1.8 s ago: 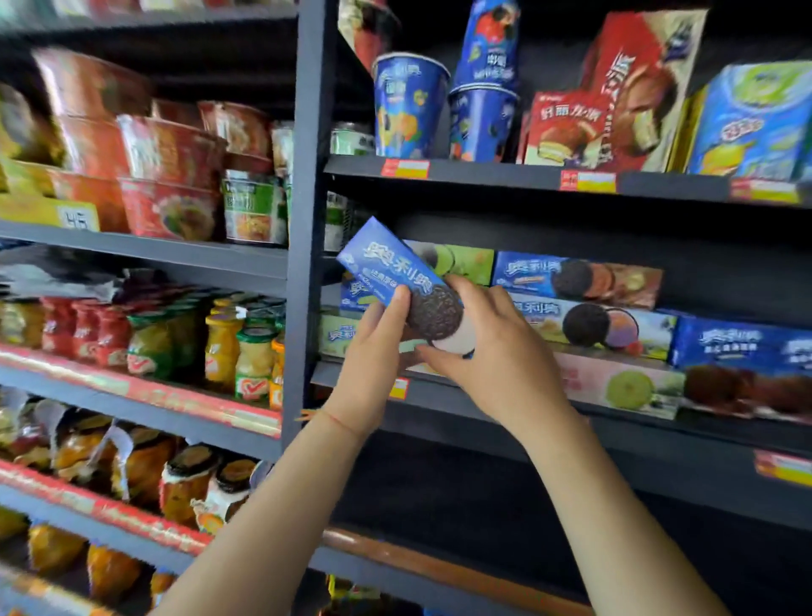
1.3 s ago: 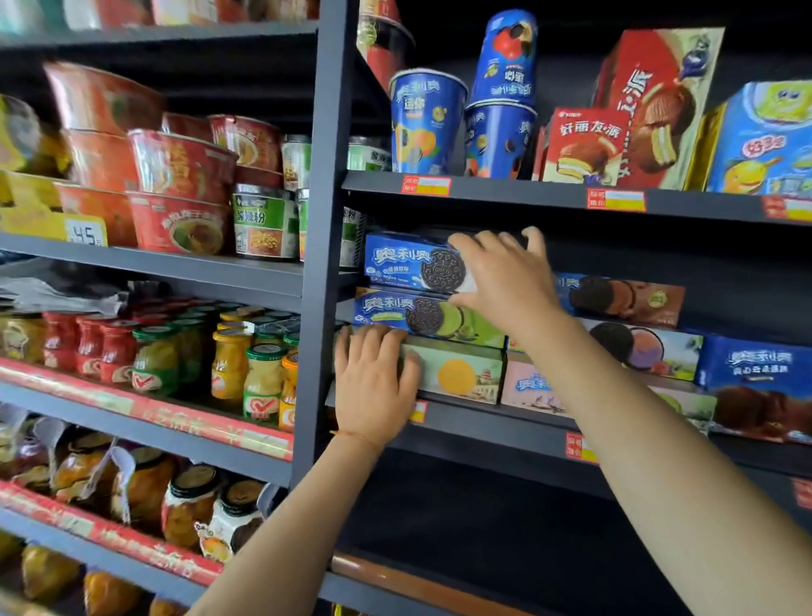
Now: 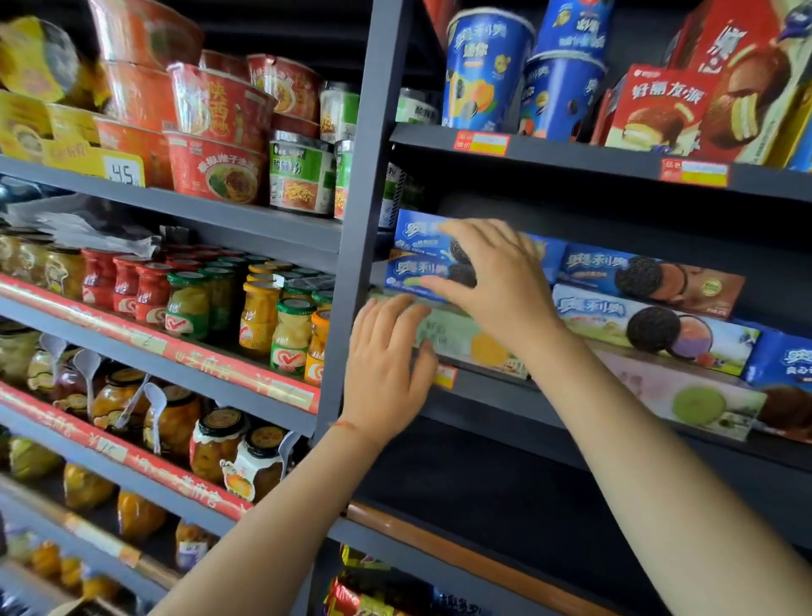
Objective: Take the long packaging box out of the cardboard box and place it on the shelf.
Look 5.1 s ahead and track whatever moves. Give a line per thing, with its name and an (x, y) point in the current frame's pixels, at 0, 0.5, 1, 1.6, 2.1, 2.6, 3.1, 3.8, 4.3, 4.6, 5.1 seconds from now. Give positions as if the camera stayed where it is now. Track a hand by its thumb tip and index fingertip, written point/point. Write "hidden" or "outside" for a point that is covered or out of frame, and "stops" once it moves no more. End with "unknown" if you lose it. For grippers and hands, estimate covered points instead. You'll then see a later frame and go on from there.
blue and pink strawberry Oreo long box: hidden outside outside outside outside outside (481, 411) (669, 288) (648, 276) (646, 276) (642, 273)
left hand: (421, 338)/(422, 316) outside outside outside outside outside/(230, 603) (507, 398)/(484, 383) (591, 364)/(568, 343) (583, 367)/(565, 345) (584, 366)/(565, 345) (434, 440)/(426, 421)
right hand: (420, 277)/(442, 233) outside outside outside outside (230, 574)/(254, 522) (486, 478)/(522, 417) (686, 333)/(710, 265) (653, 304)/(645, 246) (651, 300)/(642, 242) (495, 400)/(490, 410)

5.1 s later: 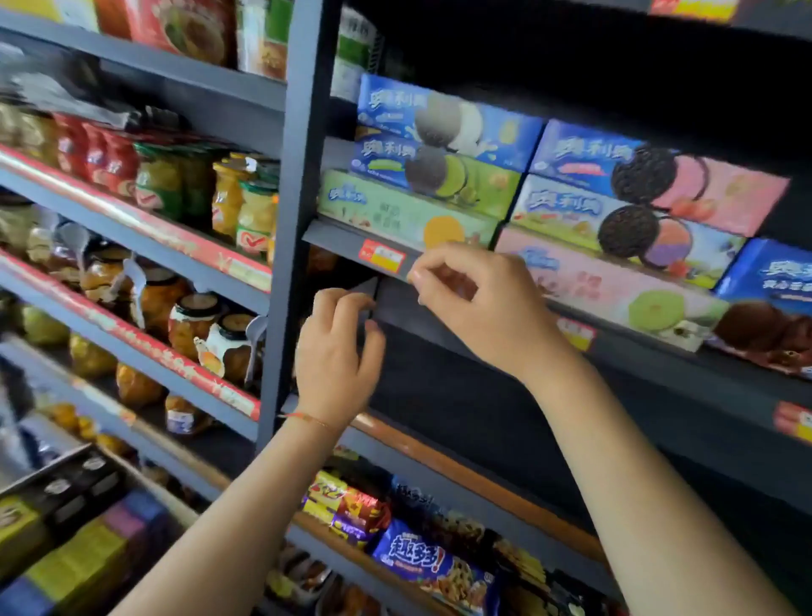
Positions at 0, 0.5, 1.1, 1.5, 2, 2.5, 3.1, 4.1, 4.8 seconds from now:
pale grape-peach Oreo long box: outside outside outside outside (125, 546) (256, 335) (420, 168) (416, 168) hidden
left hand: (371, 320)/(368, 304) outside outside outside (126, 575)/(128, 529) (272, 296)/(296, 308) (371, 211)/(395, 223) (379, 255)/(382, 227) (82, 575)/(84, 578)
right hand: (422, 272)/(416, 282) (144, 583)/(137, 586) outside outside (116, 538)/(130, 517) (265, 372)/(289, 316) (423, 229)/(467, 154) (416, 180)/(430, 123) (170, 548)/(169, 557)

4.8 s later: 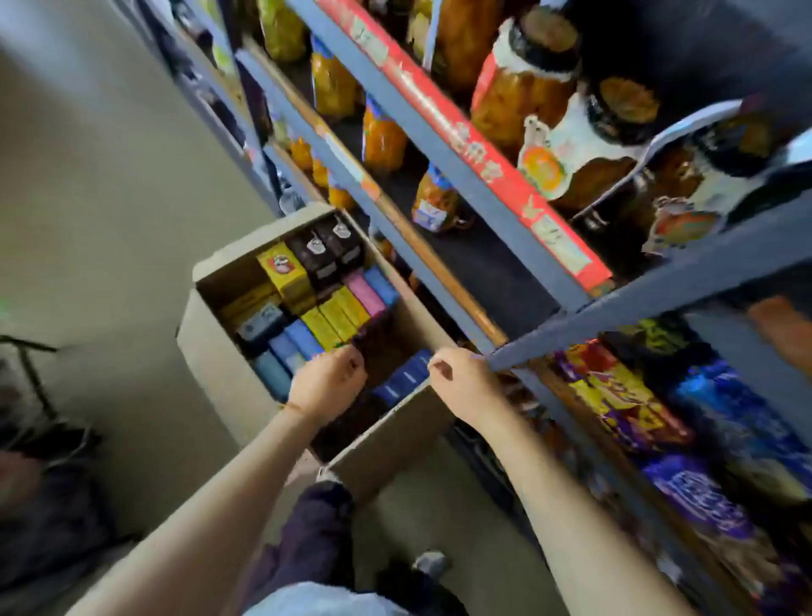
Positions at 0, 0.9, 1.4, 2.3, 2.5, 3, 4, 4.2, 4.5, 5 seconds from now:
blue and green matcha Oreo long box: (387, 394) (388, 378) (370, 375) hidden hidden hidden hidden hidden hidden hidden
left hand: (362, 365)/(361, 364) (325, 386)/(317, 400) (353, 395)/(349, 366) unknown
right hand: (438, 375)/(436, 382) (376, 395)/(378, 374) (377, 378)/(389, 353) unknown

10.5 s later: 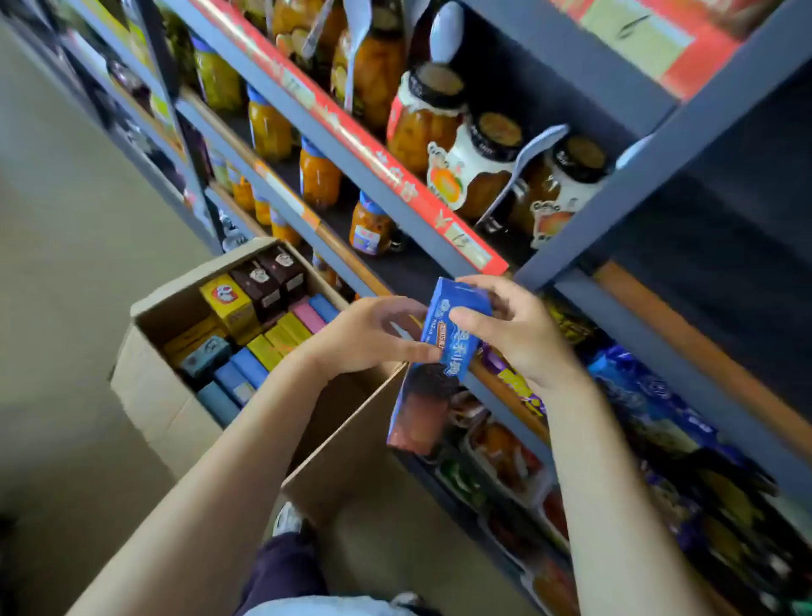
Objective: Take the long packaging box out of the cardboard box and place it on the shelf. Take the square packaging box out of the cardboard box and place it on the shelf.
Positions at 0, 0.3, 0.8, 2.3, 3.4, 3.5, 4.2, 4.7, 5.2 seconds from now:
blue and brown chocolate Oreo long box: (435, 365) (782, 338) hidden hidden hidden hidden hidden hidden hidden
wide blue mushroom biscuit box: (236, 384) (236, 384) (236, 384) (236, 384) (236, 384) (236, 384) (238, 387) (230, 374) (250, 327)
left hand: (445, 354)/(442, 324) (796, 285)/(703, 250) unknown
right hand: (453, 319)/(456, 290) (774, 300)/outside unknown

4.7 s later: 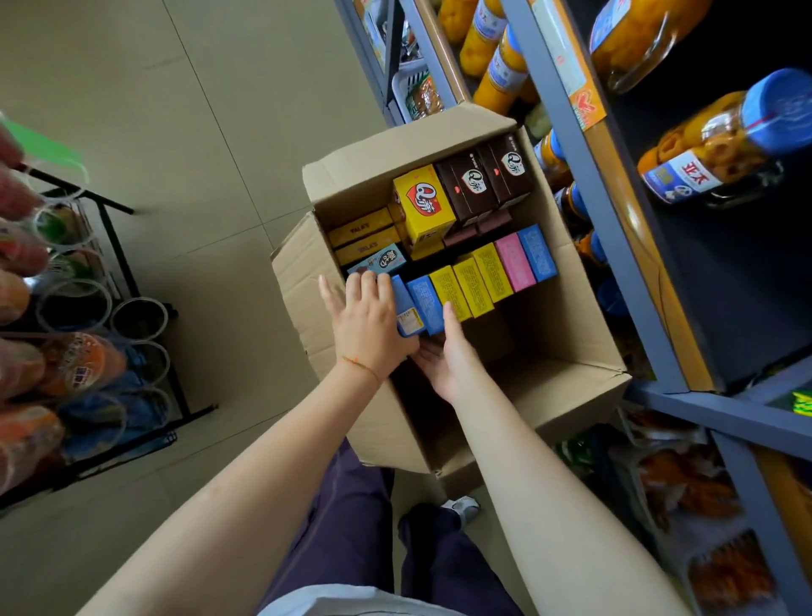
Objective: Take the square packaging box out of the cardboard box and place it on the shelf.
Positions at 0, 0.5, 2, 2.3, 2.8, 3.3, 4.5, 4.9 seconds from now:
wide blue mushroom biscuit box: (403, 309) (474, 292) hidden hidden hidden hidden hidden hidden
light blue cartoon biscuit box: (426, 305) (426, 305) (426, 305) (426, 305) (426, 305) (426, 305) (760, 470) hidden
left hand: (413, 334)/(378, 288) (480, 264)/(439, 212) unknown
right hand: (444, 304)/(422, 322) (511, 328)/(466, 333) unknown

